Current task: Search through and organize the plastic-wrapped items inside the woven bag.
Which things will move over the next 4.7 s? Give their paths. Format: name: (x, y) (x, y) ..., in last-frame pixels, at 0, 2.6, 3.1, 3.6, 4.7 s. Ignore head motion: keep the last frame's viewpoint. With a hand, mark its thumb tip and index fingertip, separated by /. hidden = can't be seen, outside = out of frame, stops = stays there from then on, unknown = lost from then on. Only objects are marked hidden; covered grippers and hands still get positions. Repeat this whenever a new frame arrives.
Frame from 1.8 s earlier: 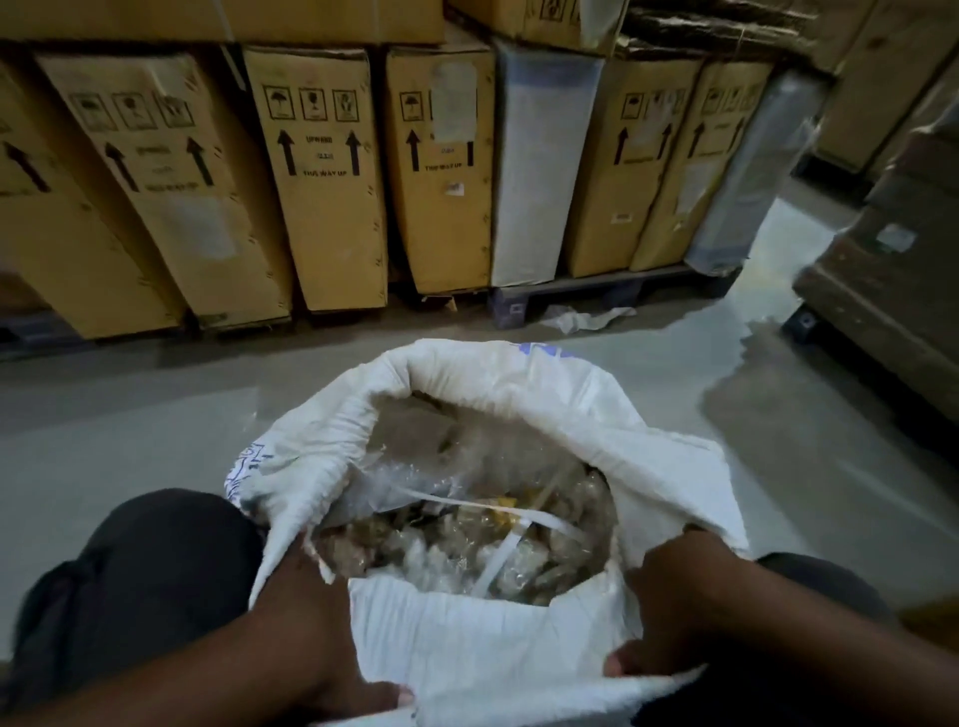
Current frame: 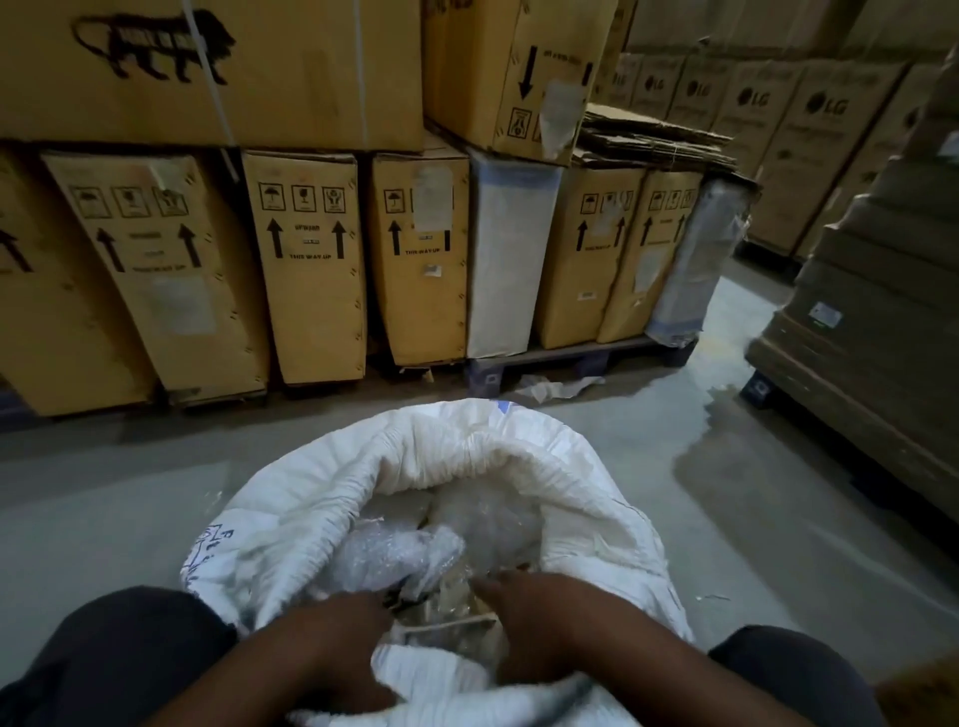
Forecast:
white woven sack: (442, 577) (444, 581) (459, 552) (473, 525) (449, 537)
right hand: (500, 668)/(471, 578) (507, 547)/(534, 570) unknown

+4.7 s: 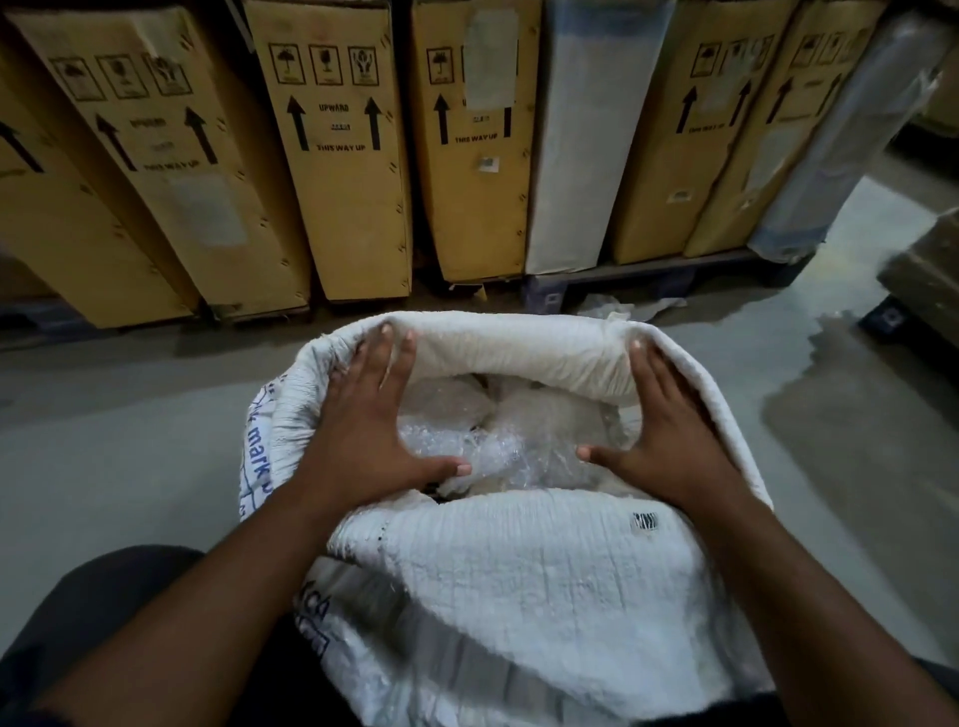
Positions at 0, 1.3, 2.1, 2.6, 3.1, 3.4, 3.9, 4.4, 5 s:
white woven sack: (502, 517) (505, 517) (501, 530) (498, 514) (488, 522) (494, 534) (496, 536) stops
left hand: (469, 461)/(407, 328) (468, 526)/(443, 362) (464, 443)/(422, 340) (468, 429)/(398, 315) (473, 419)/(410, 315) (509, 479)/(469, 363) (512, 570)/(491, 438) (468, 627)/(397, 524) (484, 481)/(458, 398)
right hand: (579, 449)/(643, 339) (571, 494)/(591, 369) (553, 469)/(583, 382) (482, 665)/(456, 605) (443, 634)/(444, 620) (504, 494)/(509, 456) (557, 478)/(565, 416) (620, 648)/(670, 616) (542, 465)/(546, 428)

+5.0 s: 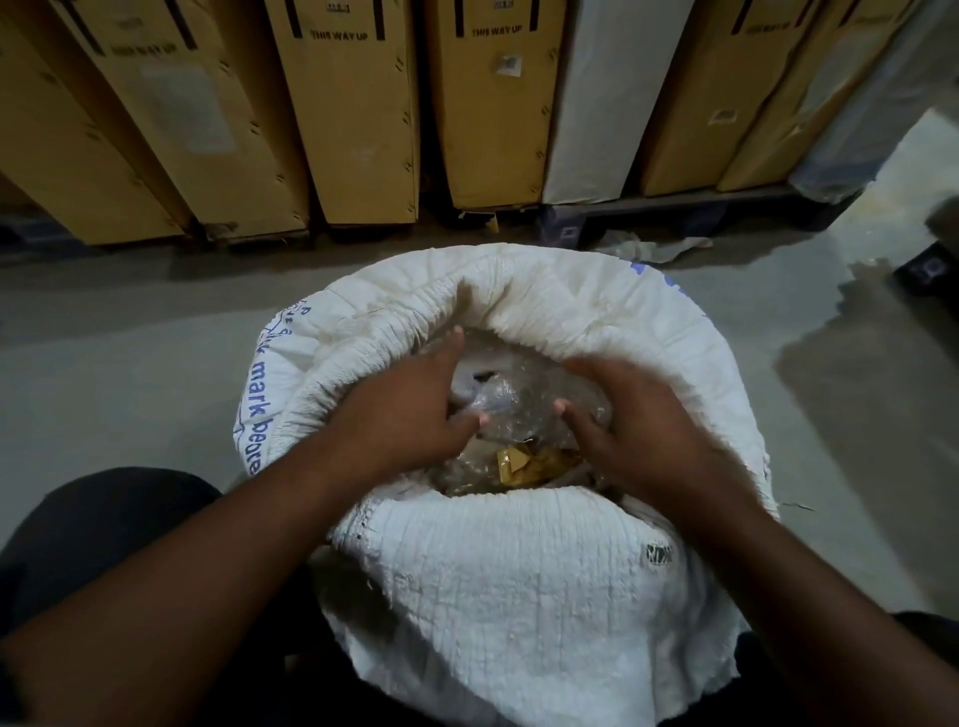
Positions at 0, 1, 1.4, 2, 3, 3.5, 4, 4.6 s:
white woven sack: (506, 480) (492, 438) (483, 441) (493, 431) hidden hidden hidden (509, 438)
left hand: (494, 417)/(468, 327) (481, 385)/(459, 277) (460, 357)/(399, 252) (444, 324)/(367, 209) unknown
right hand: (558, 403)/(563, 364) (560, 377)/(592, 287) (584, 370)/(629, 270) (629, 334)/(698, 231) unknown

